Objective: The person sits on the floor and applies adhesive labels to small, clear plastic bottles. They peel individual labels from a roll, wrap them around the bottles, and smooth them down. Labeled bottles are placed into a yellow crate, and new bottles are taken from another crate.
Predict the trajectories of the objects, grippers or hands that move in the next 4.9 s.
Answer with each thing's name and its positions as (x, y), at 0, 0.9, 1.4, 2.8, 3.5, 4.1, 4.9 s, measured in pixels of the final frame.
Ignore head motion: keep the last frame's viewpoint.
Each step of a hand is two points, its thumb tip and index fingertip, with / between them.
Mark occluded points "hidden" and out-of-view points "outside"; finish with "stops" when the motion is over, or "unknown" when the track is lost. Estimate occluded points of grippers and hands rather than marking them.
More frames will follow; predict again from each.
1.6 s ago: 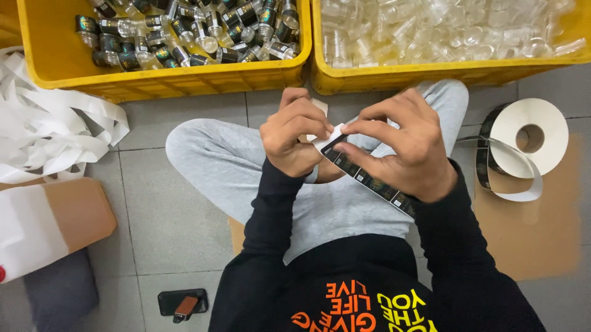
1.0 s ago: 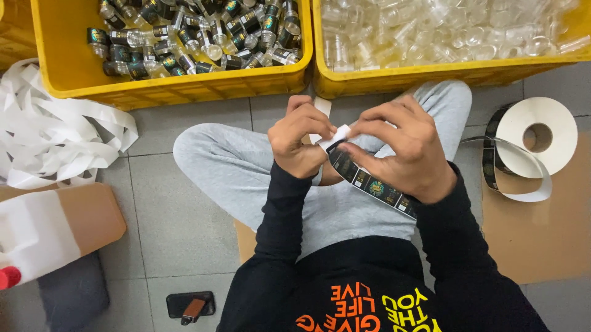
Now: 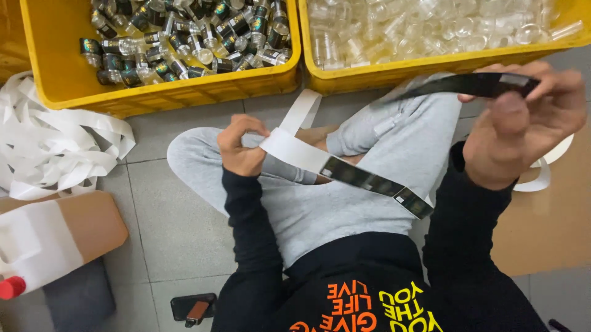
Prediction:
black printed adhesive label: (466, 85) (348, 123) (330, 126) (324, 152) (326, 167) (332, 179) (335, 182)
small clear plastic bottle: (388, 124) (388, 124) (388, 124) (366, 131) (371, 151) (372, 151) (371, 159)
strip of black labels on white backing: (340, 171) (354, 128) stops
left hand: (276, 138)/(267, 134) (359, 130)/(349, 113) (342, 133)/(327, 113) (333, 174)/(321, 141) (333, 186)/(320, 156) (335, 197)/(327, 165) (340, 202)/(328, 172)
right hand: (498, 101)/(531, 94) (365, 123)/(380, 121) (392, 102)/(396, 93) (368, 152)/(383, 117) (366, 181)/(373, 120) (360, 180)/(379, 126) (374, 189)/(372, 128)

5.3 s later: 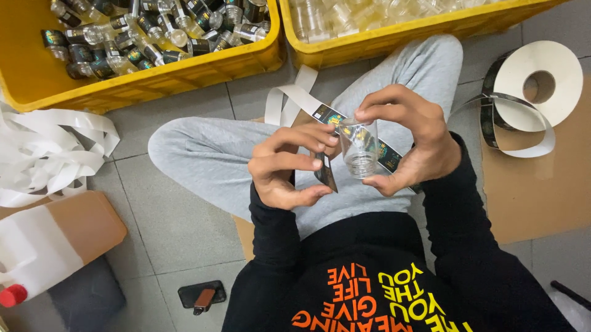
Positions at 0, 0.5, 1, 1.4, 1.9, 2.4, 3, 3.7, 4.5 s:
black printed adhesive label: (325, 172) (327, 168) (327, 174) (326, 174) (323, 173) (323, 154) (330, 151) stops
left hand: (332, 192)/(317, 168) (335, 183)/(323, 164) (337, 190)/(323, 169) (335, 190)/(320, 167) (331, 190)/(316, 167) (334, 174)/(328, 155) (338, 171)/(337, 152) stops
right hand: (363, 178)/(361, 114) (365, 180)/(359, 118) (364, 179)/(367, 110) (350, 179)/(361, 112) (351, 181)/(367, 107) (357, 186)/(372, 132) (354, 184)/(369, 133) (352, 182)/(364, 134) (353, 184)/(357, 148)

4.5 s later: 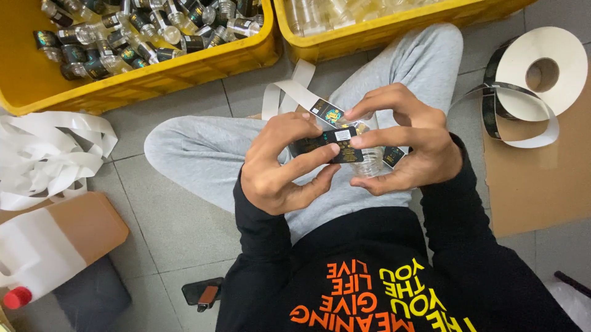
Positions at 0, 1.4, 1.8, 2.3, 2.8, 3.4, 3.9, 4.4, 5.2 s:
black printed adhesive label: (328, 147) (337, 157) (334, 151) (332, 148) (339, 140) (346, 136) (337, 139) (337, 137) (330, 144)
small clear plastic bottle: (364, 146) (357, 154) (360, 151) (349, 135) (345, 121) (353, 117) (348, 127) (347, 127) (341, 133)
left hand: (336, 166)/(333, 148) (351, 147)/(343, 137) (367, 167)/(339, 135) (337, 137)/(321, 134) (330, 122)/(318, 129) (339, 131)/(325, 121) (352, 133)/(320, 126) (352, 131)/(322, 122) (340, 137)/(316, 129)
right hand: (352, 182)/(355, 146) (350, 185)/(377, 125) (357, 187)/(373, 114) (357, 178)/(366, 122) (355, 136)/(353, 107) (367, 118)/(363, 102) (361, 125)/(356, 109) (368, 128)/(360, 105) (348, 179)/(353, 110)

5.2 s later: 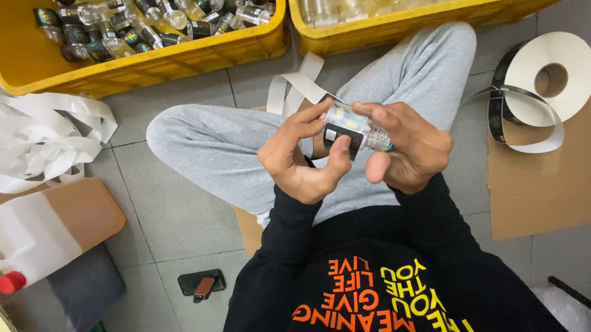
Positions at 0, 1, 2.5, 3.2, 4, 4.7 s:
black printed adhesive label: (342, 141) (355, 143) (356, 130) (350, 130) (356, 142) (355, 140)
small clear plastic bottle: (354, 130) (365, 131) (366, 127) (362, 125) (363, 125) (357, 125)
left hand: (353, 134)/(328, 125) (336, 153)/(330, 138) (368, 144)/(336, 129) (368, 133)/(332, 126) (352, 132)/(331, 121) (350, 137)/(335, 112)
right hand: (358, 178)/(367, 107) (386, 178)/(385, 103) (385, 158)/(381, 102) (370, 160)/(375, 98) (393, 127)/(363, 102) (372, 126)/(375, 100)

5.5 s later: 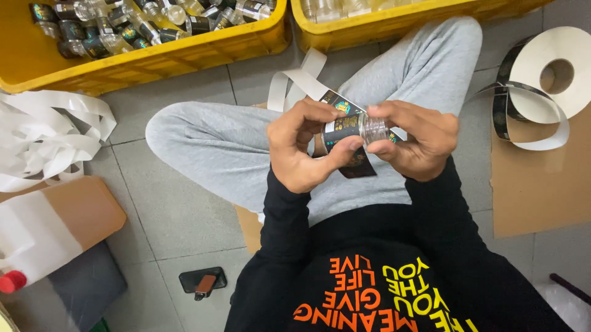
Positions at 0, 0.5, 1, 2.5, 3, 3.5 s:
left hand: (358, 142)/(336, 117) (349, 134)/(331, 115) (354, 149)/(334, 123) (341, 140)/(337, 120) (338, 145)/(333, 116) (341, 149)/(337, 113)
right hand: (362, 143)/(370, 106) (362, 144)/(367, 102) (361, 157)/(369, 119) (363, 150)/(369, 117) (362, 149)/(369, 111) (366, 147)/(372, 109)

